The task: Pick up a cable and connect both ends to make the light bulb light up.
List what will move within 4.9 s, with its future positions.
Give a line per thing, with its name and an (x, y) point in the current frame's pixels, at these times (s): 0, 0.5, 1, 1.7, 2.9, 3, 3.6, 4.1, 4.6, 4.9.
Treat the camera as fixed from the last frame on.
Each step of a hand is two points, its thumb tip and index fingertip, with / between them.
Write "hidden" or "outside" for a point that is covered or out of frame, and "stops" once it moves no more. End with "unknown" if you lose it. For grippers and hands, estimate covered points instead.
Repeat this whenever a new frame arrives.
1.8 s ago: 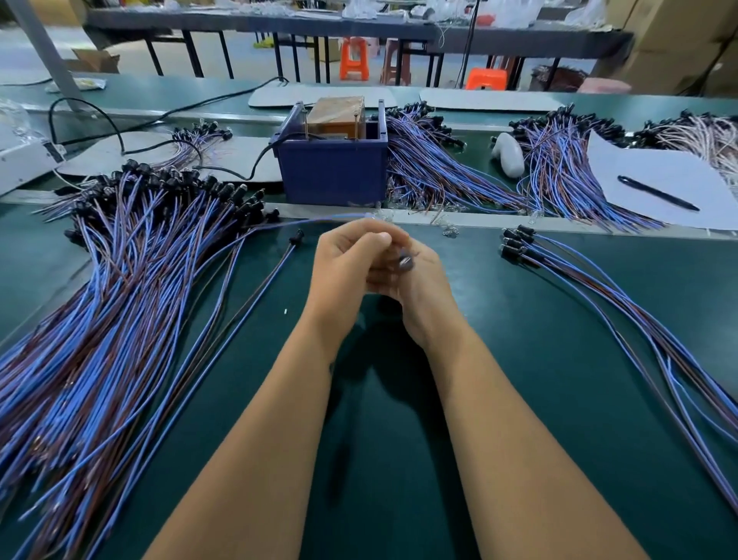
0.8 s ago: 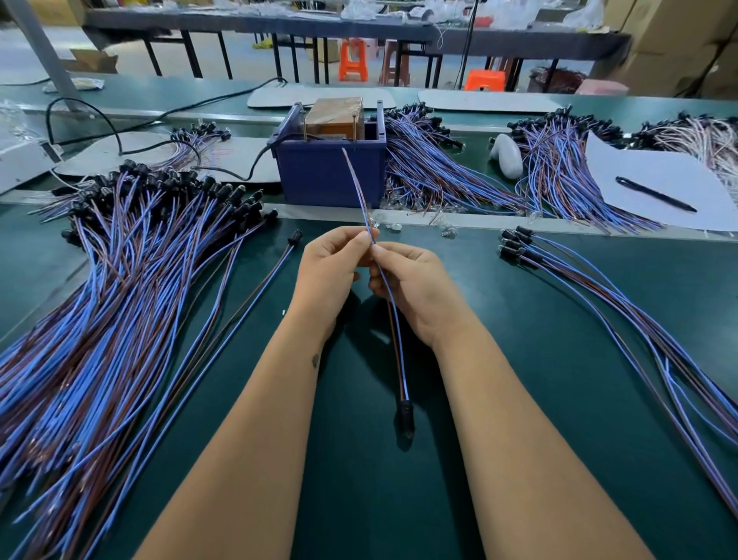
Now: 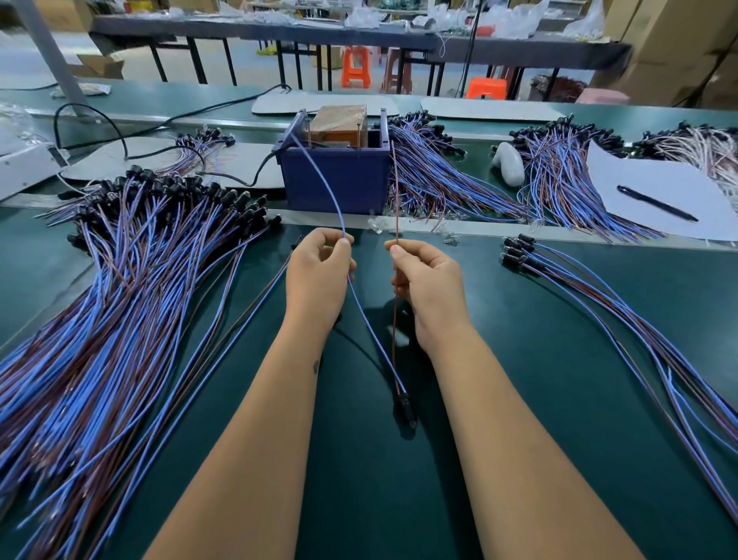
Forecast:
blue and brown cable with bulb: (371, 277) (362, 274) (354, 277) (350, 279) (349, 276) (348, 276) (348, 278) (357, 280) (357, 233) (400, 259)
left hand: (341, 240)/(352, 241) (339, 240)/(352, 240) (328, 238)/(341, 237) (319, 235)/(335, 241) (311, 235)/(330, 238) (312, 235)/(328, 236) (311, 235)/(330, 237) (355, 242)/(364, 250) (330, 229)/(324, 232) (391, 266)/(383, 262)
right hand: (392, 248)/(383, 245) (382, 246)/(373, 245) (376, 248)/(368, 245) (376, 249)/(368, 245) (378, 246)/(370, 244) (379, 246)/(370, 243) (379, 246)/(370, 245) (358, 259)/(348, 259) (380, 234)/(370, 218) (453, 235)/(435, 233)

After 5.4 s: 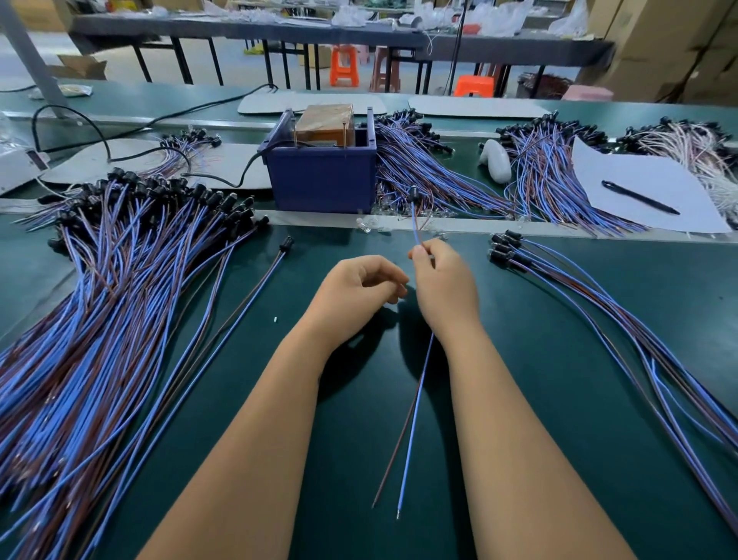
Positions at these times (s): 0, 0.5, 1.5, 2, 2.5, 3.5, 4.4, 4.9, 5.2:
blue and brown cable with bulb: (431, 337) (512, 344) (624, 331) hidden hidden hidden hidden hidden hidden
blue and brown cable with bulb: (201, 360) (201, 360) (201, 360) (201, 360) (215, 333) (380, 277) (352, 284) stops
left hand: (384, 290)/(405, 285) (394, 296)/(413, 295) (389, 292)/(413, 294) (291, 274)/(289, 250) (286, 259)/(305, 230) (340, 248)/(355, 245) (346, 247)/(351, 242) (346, 250)/(353, 247) (336, 246)/(342, 243)
right hand: (420, 245)/(411, 260) (487, 255)/(484, 264) (517, 279)/(520, 262) (383, 269)/(386, 256) (366, 263)/(360, 265) (372, 252)/(370, 236) (347, 269)/(348, 268) (352, 264)/(349, 265) (357, 261)/(351, 261)

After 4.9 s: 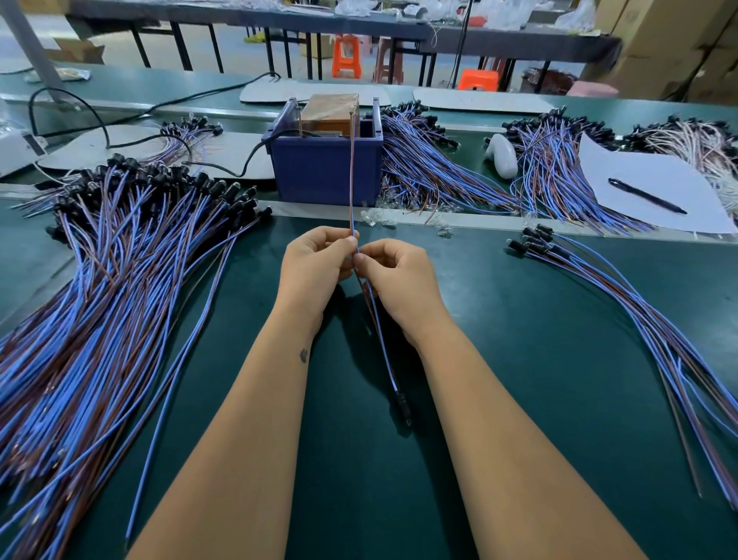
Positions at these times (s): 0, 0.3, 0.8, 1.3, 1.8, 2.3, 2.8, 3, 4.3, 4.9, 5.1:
blue and brown cable with bulb: (361, 272) (359, 272) (352, 268) (347, 267) (353, 270) (355, 260) (404, 252) (451, 291) (611, 342) stops
left hand: (352, 243)/(358, 240) (341, 239)/(348, 236) (319, 235)/(328, 230) (307, 231)/(314, 227) (325, 235)/(333, 231) (342, 228)/(347, 234) (403, 260)/(400, 261) (419, 297)/(443, 281) (397, 276)/(403, 277) (265, 272)/(270, 256) (255, 278)/(254, 262)
right hand: (358, 258)/(354, 258) (363, 254)/(356, 254) (368, 251)/(362, 252) (374, 250)/(370, 252) (366, 252)/(363, 253) (360, 254)/(352, 237) (420, 222)/(399, 223) (451, 234)/(431, 233) (435, 267)/(423, 246) (380, 267)/(364, 261) (379, 267)/(361, 262)

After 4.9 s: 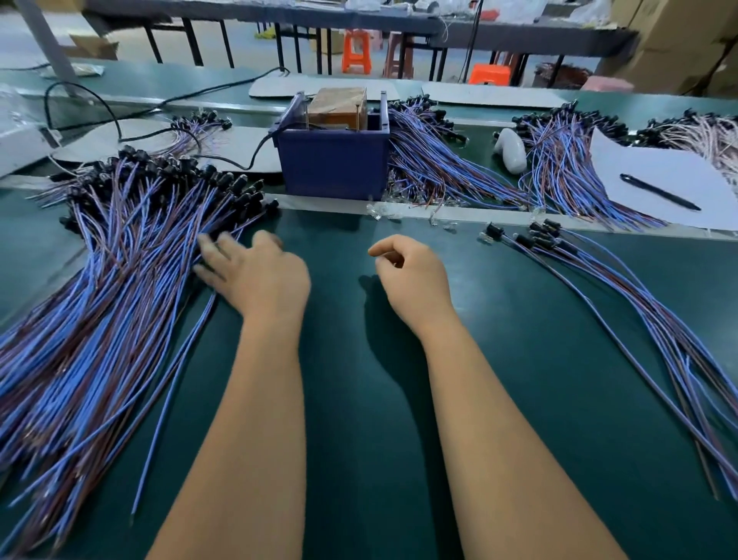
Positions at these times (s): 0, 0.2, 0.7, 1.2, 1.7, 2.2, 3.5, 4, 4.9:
blue and brown cable with bulb: hidden (209, 332) (209, 335) (318, 259) (394, 250) (362, 269) (357, 267) (354, 266) (351, 262)
left hand: (271, 262)/(276, 247) (261, 269)/(260, 253) (278, 244)/(281, 245) (367, 218)/(400, 240) (409, 262)/(408, 296) (346, 229)/(358, 216) (310, 246)/(326, 225) (309, 237)/(307, 211) (301, 232)/(294, 205)
right hand: (384, 259)/(368, 253) (383, 259)/(366, 253) (381, 259)/(363, 257) (383, 235)/(366, 229) (380, 238)/(383, 214) (356, 255)/(354, 250) (395, 239)/(383, 231) stops

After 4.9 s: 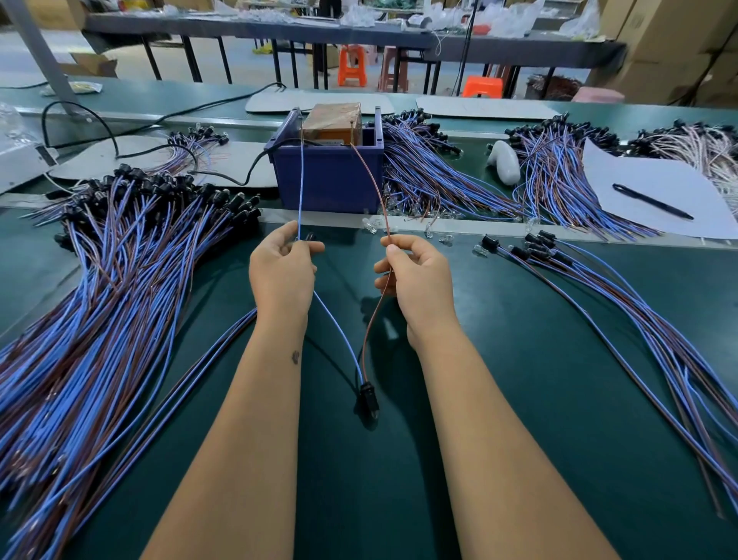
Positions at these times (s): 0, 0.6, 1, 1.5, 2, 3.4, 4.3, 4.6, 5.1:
blue and brown cable with bulb: (347, 277) (347, 277) (348, 277) (347, 278) (348, 278) (403, 265) (545, 347) (599, 336) (599, 336)
left hand: (297, 249)/(290, 221) (297, 247)/(294, 221) (297, 247)/(293, 220) (298, 247)/(293, 221) (300, 247)/(294, 219) (394, 285)/(398, 270) (375, 280)/(398, 278) (381, 287)/(406, 286) (302, 275)/(300, 252)
right hand: (393, 249)/(381, 243) (392, 250)/(380, 245) (393, 250)/(380, 244) (391, 251)/(379, 245) (392, 251)/(379, 244) (436, 235)/(416, 236) (499, 264)/(497, 272) (533, 267)/(540, 246) (405, 271)/(396, 269)

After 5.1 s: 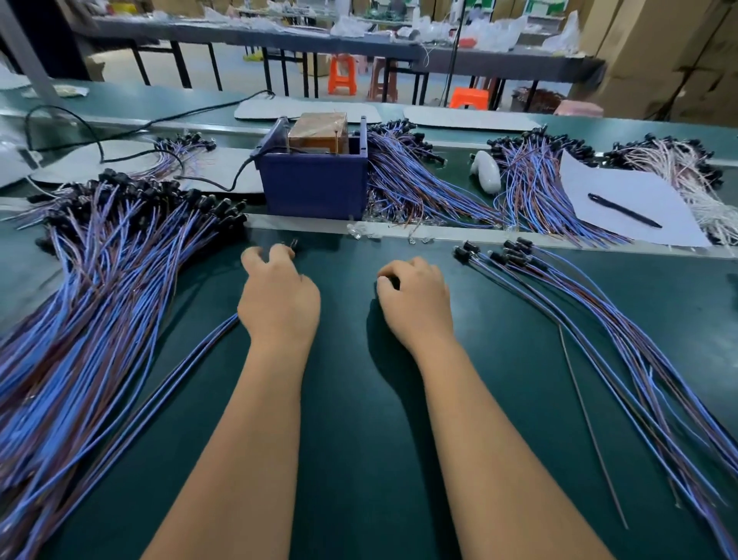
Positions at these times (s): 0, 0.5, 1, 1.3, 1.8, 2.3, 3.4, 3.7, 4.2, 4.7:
blue and brown cable with bulb: (181, 368) (192, 356) (183, 351) (192, 328) (245, 257) (399, 274) (368, 289) (366, 286) (373, 295) (346, 290)
blue and brown cable with bulb: (178, 379) (183, 369) (175, 366) (176, 352) (182, 330) (163, 351) stops
left hand: (286, 279)/(285, 257) (279, 283)/(286, 271) (284, 253)/(275, 250) (257, 237)/(271, 271) (324, 249)/(351, 222) (401, 301)/(413, 355) (360, 264)/(359, 250) (357, 265)/(354, 266) (373, 272)/(373, 276) (316, 245)/(328, 251)
right hand: (387, 275)/(378, 274) (384, 276)/(373, 279) (384, 275)/(372, 277) (384, 276)/(372, 279) (383, 250)/(358, 256) (393, 248)/(385, 244) (367, 260)/(356, 256) (367, 254)/(359, 251) (364, 256)/(356, 254) (378, 251)/(365, 248)

